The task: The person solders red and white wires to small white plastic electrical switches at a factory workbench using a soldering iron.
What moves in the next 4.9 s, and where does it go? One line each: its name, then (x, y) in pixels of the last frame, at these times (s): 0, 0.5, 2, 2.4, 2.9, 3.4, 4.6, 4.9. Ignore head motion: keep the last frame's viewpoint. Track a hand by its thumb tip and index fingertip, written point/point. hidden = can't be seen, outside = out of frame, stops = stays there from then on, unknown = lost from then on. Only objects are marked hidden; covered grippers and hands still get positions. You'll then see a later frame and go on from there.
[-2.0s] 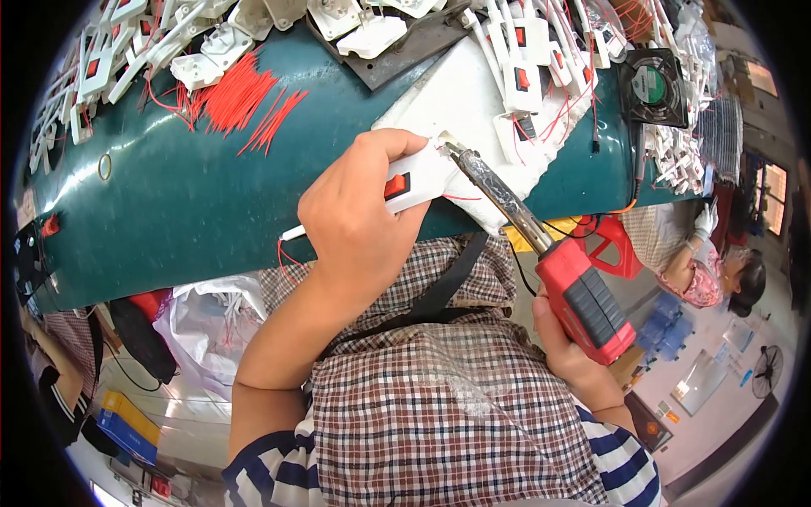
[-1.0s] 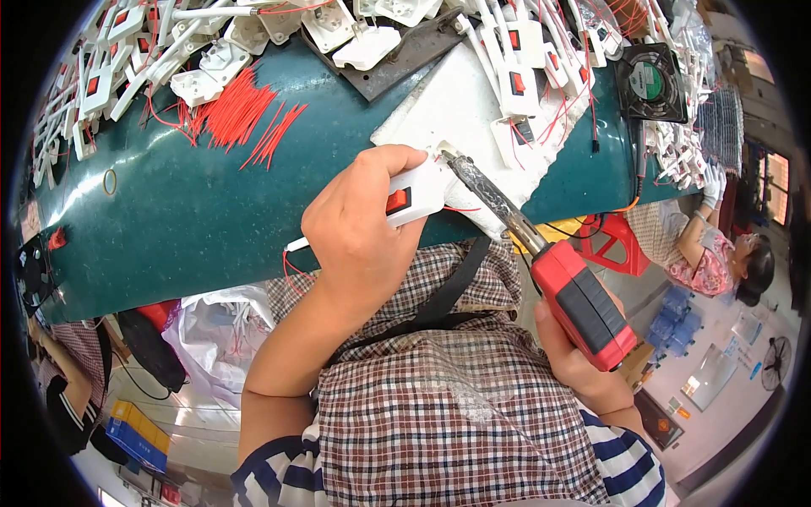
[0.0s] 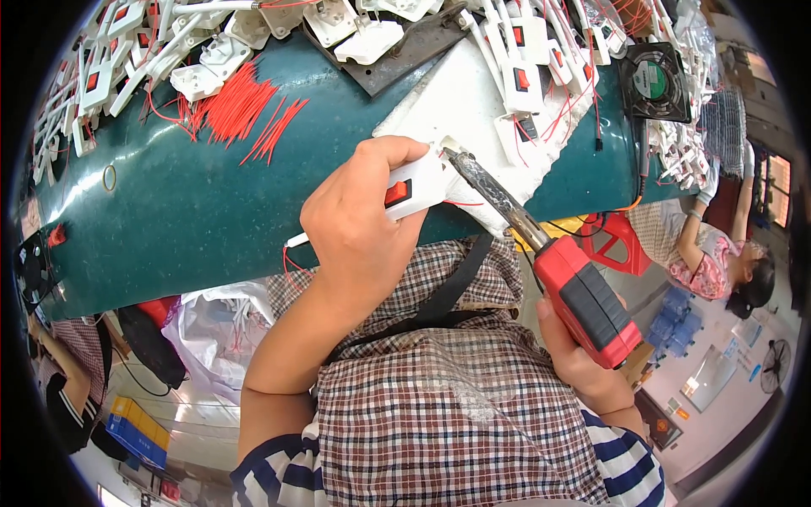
red soldering gun: (569, 275) (630, 261) (660, 204) (620, 258) (598, 253) (602, 249) (683, 221) (651, 146)
white switch with stem and red wires: (407, 189) (406, 187) (409, 150) (415, 151) (418, 152) (422, 153) (371, 148) (223, 312)
white plastic base plate: (447, 148) (447, 148) (450, 148) (453, 147) (456, 146) (459, 146) (414, 132) (237, 308)
right hand: (536, 305)/(546, 288) (540, 292)/(556, 265) (587, 227)/(599, 201) (584, 280)/(594, 261) (579, 264)/(586, 257) (582, 268)/(589, 252) (623, 233)/(629, 216) (565, 164)/(597, 132)

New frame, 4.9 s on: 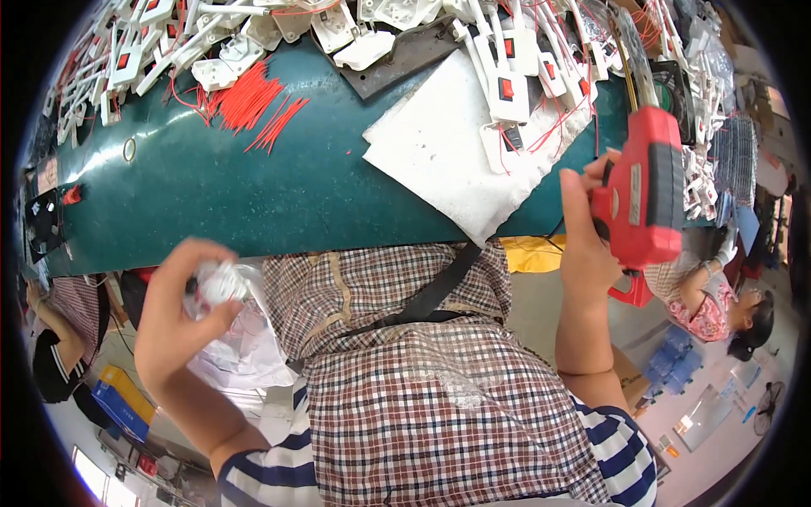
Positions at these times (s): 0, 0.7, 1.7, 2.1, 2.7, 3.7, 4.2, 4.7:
red soldering gun: (646, 162) (581, 143) (523, 131) (574, 148) (654, 242) (630, 253) stops
white switch with stem and red wires: (503, 144) (505, 146) (465, 142) (462, 149) (464, 141) stops
left hand: (231, 319)/(219, 270) (459, 97)/(449, 84) (438, 121)/(438, 105) (458, 160)/(465, 144) (448, 149)/(452, 145) (451, 152)/(455, 149) stops
right hand: (557, 177)/(592, 146) (489, 166)/(561, 141) (472, 160)/(531, 134) (475, 172)/(522, 138) (601, 284)/(616, 244) (583, 293)/(595, 256) stops

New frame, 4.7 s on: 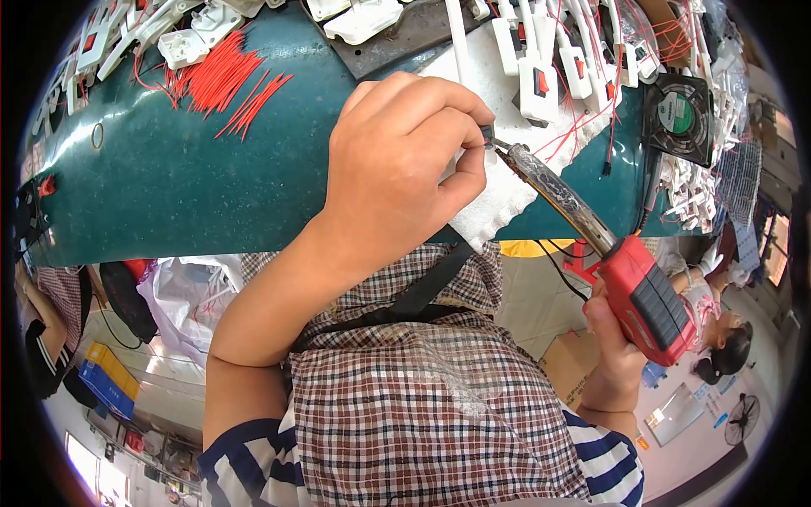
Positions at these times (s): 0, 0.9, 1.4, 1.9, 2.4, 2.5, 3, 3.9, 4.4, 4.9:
red soldering gun: (634, 273) (679, 275) (671, 270) (632, 243) (616, 224) (622, 228) (649, 265) (629, 296) (618, 282) (616, 280)
white plastic base plate: (364, 20) (364, 20) (367, 19) (412, 153) (410, 142) stops
short red wire: hidden hidden hidden hidden hidden hidden (265, 105) (474, 164) hidden hidden
left hand: (462, 146)/(467, 146) (460, 147)/(467, 142) (353, 40)/(330, 16) (396, 151)/(377, 145) (397, 138)/(371, 128) (377, 125)/(354, 116) (262, 99)/(247, 104) (450, 161)/(446, 158) (470, 155)/(468, 156) (469, 154)/(474, 148)
right hand: (580, 308)/(597, 275) (629, 290)/(624, 287) (624, 287)/(620, 277) (560, 250)/(568, 248) (538, 233)/(554, 214) (545, 235)/(562, 218) (571, 261)/(597, 247) (576, 325)/(591, 289) (565, 311)/(573, 294) (564, 308)/(573, 288)

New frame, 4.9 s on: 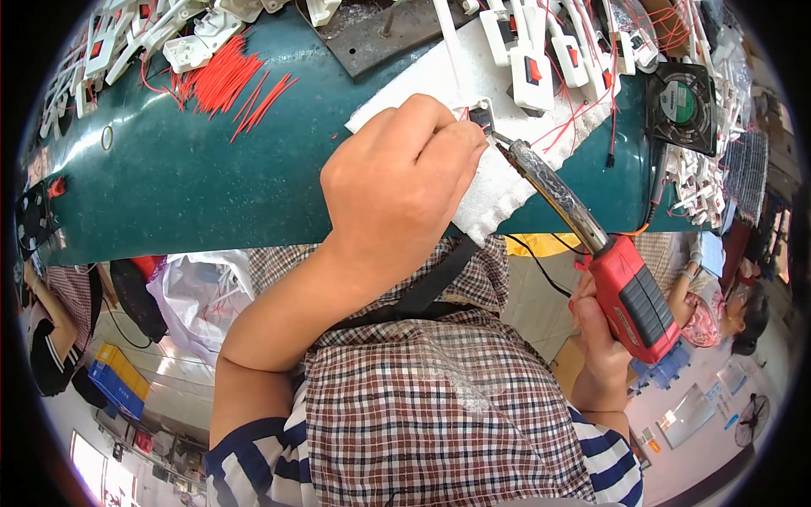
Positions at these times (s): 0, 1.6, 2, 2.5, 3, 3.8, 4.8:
red soldering gun: (622, 273) (649, 287) (663, 285) (706, 283) (663, 190) (618, 168) (577, 286)
white switch with stem and red wires: (476, 122) (477, 120) (480, 118) (645, 122) (497, 150) (351, 112) (398, 129)
short red wire: hidden hidden hidden hidden (511, 159) (443, 116) (475, 136)
left hand: (467, 146)/(470, 139) (468, 148)/(464, 144) (452, 118)/(481, 94) (501, 120)/(589, 82) (480, 189)/(488, 101) (401, 133)/(365, 104) (420, 128)/(402, 99)
right hand: (570, 302)/(578, 281) (593, 302)/(625, 271) (612, 299)/(611, 294) (628, 266)/(654, 253) (532, 175)/(597, 149) (487, 184)/(513, 152) (512, 312)/(523, 291)

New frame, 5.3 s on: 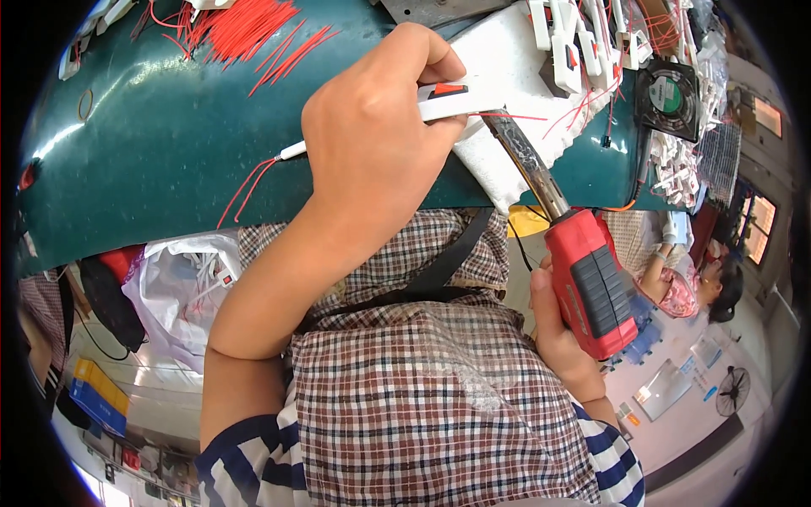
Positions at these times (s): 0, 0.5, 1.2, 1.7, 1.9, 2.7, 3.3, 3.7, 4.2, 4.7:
red soldering gun: (580, 253) (582, 256) (594, 267) (648, 161) (640, 139) (588, 113) (672, 234) (621, 255) (604, 241) (601, 246)
white switch with stem and red wires: (450, 100) (449, 101) (441, 100) (433, 98) (427, 97) (416, 76) (420, 88) (416, 94) (425, 94) (433, 97)
white plastic base plate: (460, 126) (460, 126) (460, 126) (460, 126) (460, 126) (460, 105) (463, 97) (465, 102) (470, 101) (477, 105)
short red wire: (509, 117) (508, 121) (501, 117) (495, 113) (490, 116) (479, 112) hidden hidden hidden hidden
left hand: (458, 105)/(444, 75) (446, 104)/(440, 73) (449, 103)/(438, 73) (440, 102)/(426, 72) (439, 108)/(426, 73) (411, 108)/(442, 96) (444, 117)/(437, 124) (447, 120)/(442, 127) (452, 125)/(450, 127) (457, 132)/(450, 131)
right hand: (523, 281)/(532, 265) (523, 282)/(535, 260) (528, 294)/(539, 277) (535, 167)/(574, 136) (515, 141)/(557, 107) (487, 131)/(535, 95) (608, 238)/(628, 208) (584, 268)/(600, 246) (576, 263)/(586, 239) (583, 264)/(594, 237)

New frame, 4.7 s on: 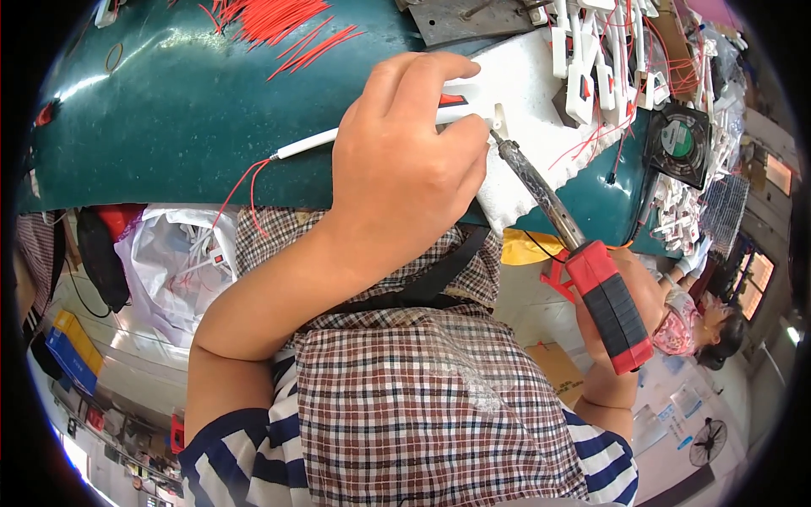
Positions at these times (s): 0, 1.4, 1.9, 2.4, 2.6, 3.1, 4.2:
red soldering gun: (596, 276) (624, 84) (655, 106) (641, 130) (651, 151) (675, 254) (691, 266)
white switch with stem and red wires: (454, 108) (199, 195) hidden hidden hidden hidden hidden
white plastic base plate: (494, 122) (221, 185) hidden hidden hidden hidden hidden
white switch with stem and red wires: (559, 53) (559, 53) (559, 53) (504, 50) (488, 45) outside hidden
white switch with stem and red wires: hidden hidden hidden hidden hidden (651, 14) outside
left hand: (471, 145)/(464, 142) (226, 235)/(233, 140) (424, 62)/(417, 53) outside outside unknown
right hand: (576, 292)/(590, 267) (559, 97)/(637, 93) (601, 101)/(644, 113) (588, 125)/(643, 134) (593, 138)/(651, 149) (621, 207)/(662, 213) (642, 230)/(673, 235)

